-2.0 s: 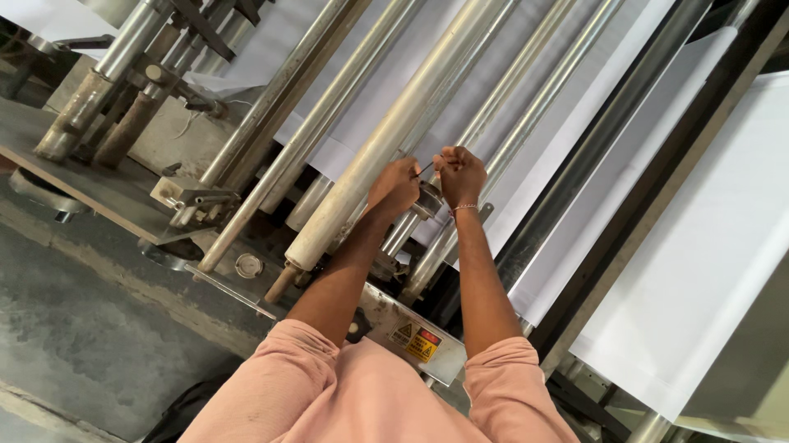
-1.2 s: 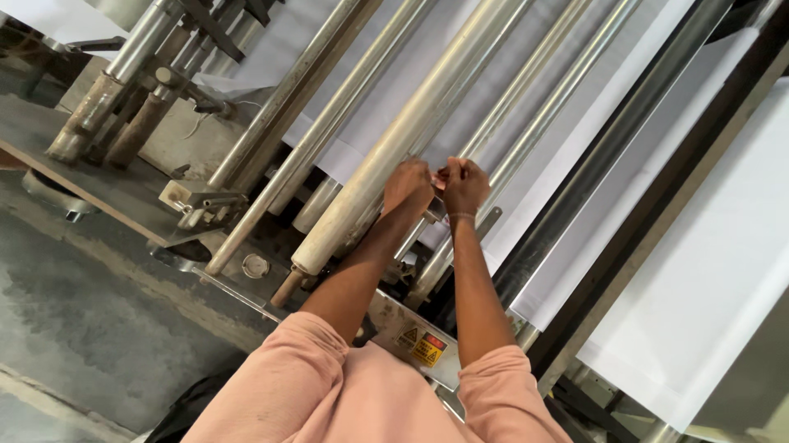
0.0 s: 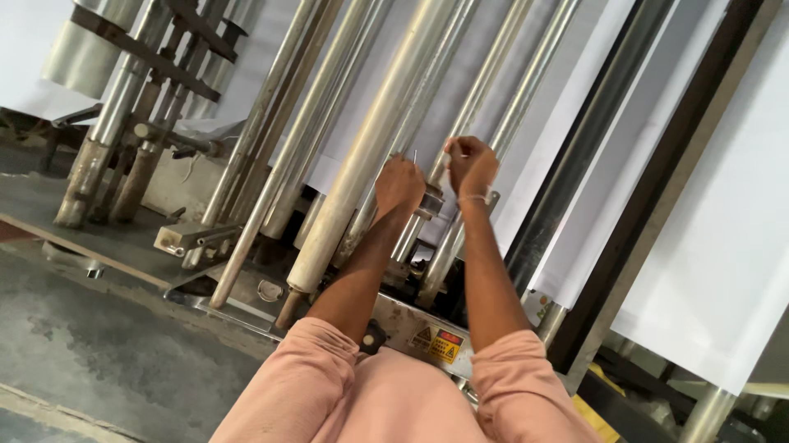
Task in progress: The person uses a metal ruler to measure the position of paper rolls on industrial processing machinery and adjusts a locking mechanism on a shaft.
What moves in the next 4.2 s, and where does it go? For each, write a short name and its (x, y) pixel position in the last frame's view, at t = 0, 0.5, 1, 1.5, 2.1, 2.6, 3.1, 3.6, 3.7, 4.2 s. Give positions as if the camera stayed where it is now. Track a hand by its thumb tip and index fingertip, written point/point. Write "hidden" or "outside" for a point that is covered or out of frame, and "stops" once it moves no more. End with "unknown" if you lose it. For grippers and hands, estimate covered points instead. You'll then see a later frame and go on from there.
left hand: (416, 165)/(413, 172) (421, 168)/(411, 166) (439, 199)/(408, 167) (444, 199)/(413, 179) (446, 215)/(410, 182) (440, 227)/(405, 192) (430, 229)/(394, 197) (430, 229)/(395, 194) stops
right hand: (451, 144)/(451, 148) (427, 349)/(422, 353) (350, 331)/(357, 355) (359, 347)/(365, 360) (498, 269)/(493, 278) (489, 235)/(495, 231) (472, 253)/(477, 247) (478, 251)/(481, 242) stops

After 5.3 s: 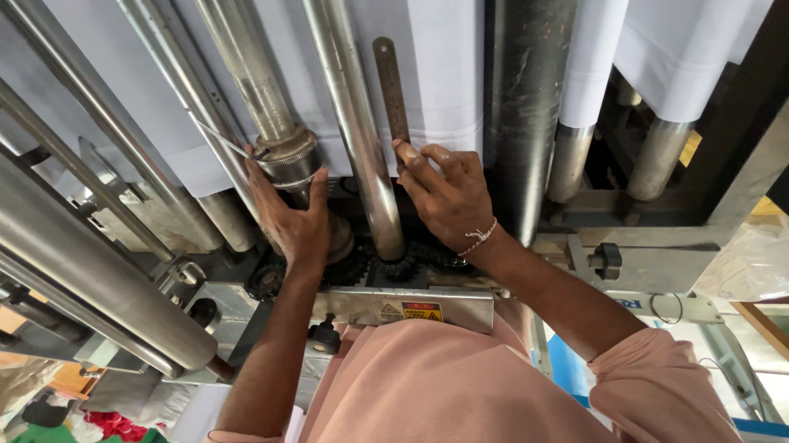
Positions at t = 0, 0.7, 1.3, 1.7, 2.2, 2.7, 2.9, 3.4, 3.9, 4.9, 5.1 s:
thin hex key: (223, 139) (223, 139) (207, 136) hidden hidden hidden hidden hidden hidden (264, 193) (265, 190)
metal shaft collar: (290, 161) (290, 162) (291, 176) (287, 167) (297, 164) (293, 158) (293, 158) (293, 158) (294, 156) (306, 124) (307, 126)
left hand: (329, 173)/(245, 152) (327, 174)/(245, 156) (310, 177)/(233, 157) (313, 189)/(226, 167) (318, 190)/(233, 168) (246, 307)/(204, 279) (184, 399)/(155, 374) (196, 431)/(183, 421) (256, 244)/(225, 221) (264, 197)/(250, 179) (262, 202)/(246, 184)
right hand: (404, 179)/(405, 169) (400, 188)/(396, 177) (251, 180)/(198, 173) (248, 177)/(243, 169) (258, 174)/(264, 162) (264, 172)/(273, 161) (275, 164)/(279, 155) (299, 142)/(282, 126) (271, 188)/(250, 187) (265, 228)/(251, 221) (279, 232)/(252, 223)

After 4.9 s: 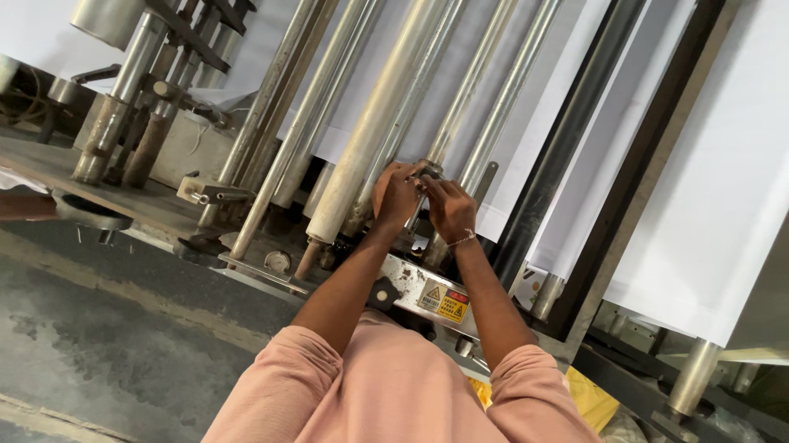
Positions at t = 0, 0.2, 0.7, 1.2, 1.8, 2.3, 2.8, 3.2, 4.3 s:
thin hex key: (417, 178) (415, 179) (414, 177) (416, 181) (438, 171) (437, 165) (432, 163) (428, 162) (417, 169)
left hand: (418, 179)/(423, 166) (418, 180)/(422, 167) (403, 163)/(407, 164) (403, 162)/(407, 170) (421, 176)/(415, 163) stops
right hand: (424, 189)/(424, 180) (422, 198)/(419, 182) (415, 172)/(417, 180) (423, 182)/(426, 178) (448, 168)/(447, 164) (447, 159)/(449, 153) (436, 162)/(437, 157) (435, 161)/(435, 156) (421, 154)/(424, 159)

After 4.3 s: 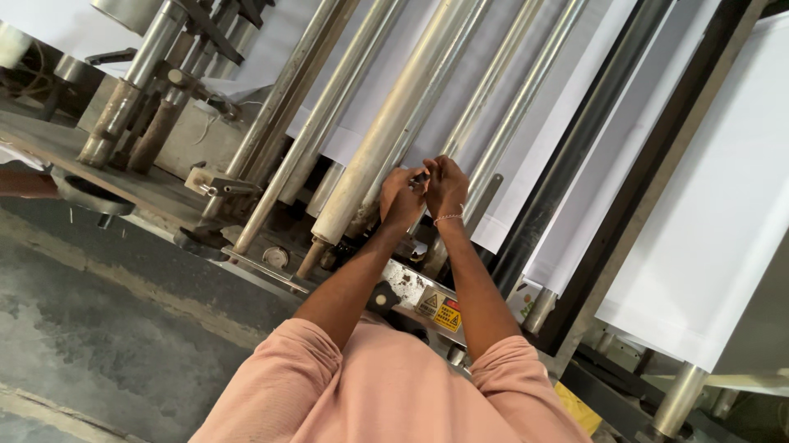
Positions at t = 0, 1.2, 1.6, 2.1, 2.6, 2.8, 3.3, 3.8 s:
thin hex key: (424, 175) (434, 195) (430, 192) (431, 185) (429, 187) (430, 190) (428, 195) (444, 192)
right hand: (429, 159)/(432, 165) (439, 200)/(439, 194) (437, 196)/(440, 194) (436, 192)/(431, 191) (427, 199)/(439, 177) (425, 197)/(438, 182) (425, 194)/(438, 199) (448, 192)/(447, 190)

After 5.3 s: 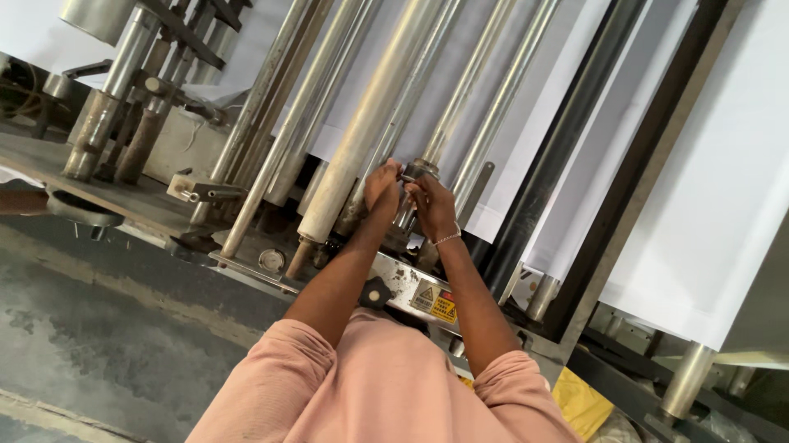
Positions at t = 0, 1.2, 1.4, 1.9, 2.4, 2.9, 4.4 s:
left hand: (392, 163)/(401, 167) (395, 167)/(400, 155) (395, 170)/(401, 153) (394, 182)/(419, 153) (395, 187)/(417, 150) (394, 181)/(416, 147) (405, 188)/(416, 152)
right hand: (408, 184)/(412, 185) (420, 196)/(406, 184) (431, 192)/(420, 179) (444, 321)/(434, 319) (364, 352)/(355, 357) (362, 290)/(352, 298) (376, 303)/(370, 306)

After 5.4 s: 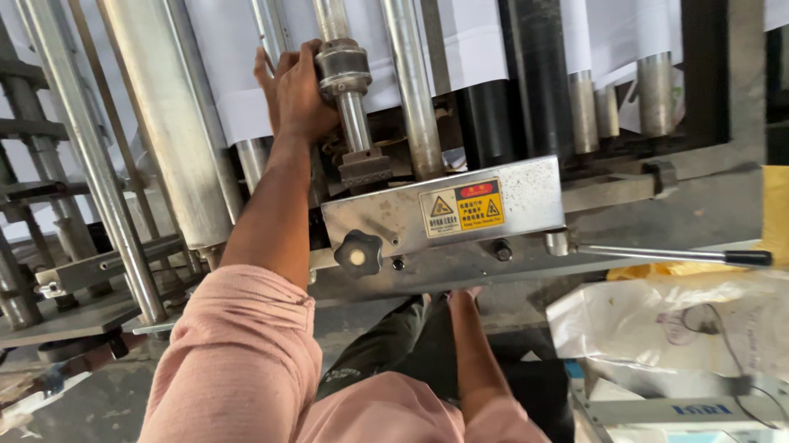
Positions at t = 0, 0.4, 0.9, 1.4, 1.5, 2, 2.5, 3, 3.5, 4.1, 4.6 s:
left hand: (349, 101)/(318, 43) (337, 108)/(319, 44) (339, 110)/(321, 47) (334, 104)/(319, 47) (334, 101)/(319, 47) (336, 104)/(321, 48) (343, 97)/(323, 49) (340, 100)/(320, 47) (341, 95)/(318, 47) (332, 105)/(317, 44) (376, 73)/(352, 26)
right hand: (457, 251)/(455, 252) (409, 274)/(415, 256) (397, 268)/(391, 258) (395, 263)/(390, 257) (395, 263)/(390, 257) (403, 268)/(403, 259) (448, 241)/(437, 245) (441, 240)/(433, 244) (446, 244)/(440, 247) (420, 282)/(420, 278) (398, 278)/(406, 263)

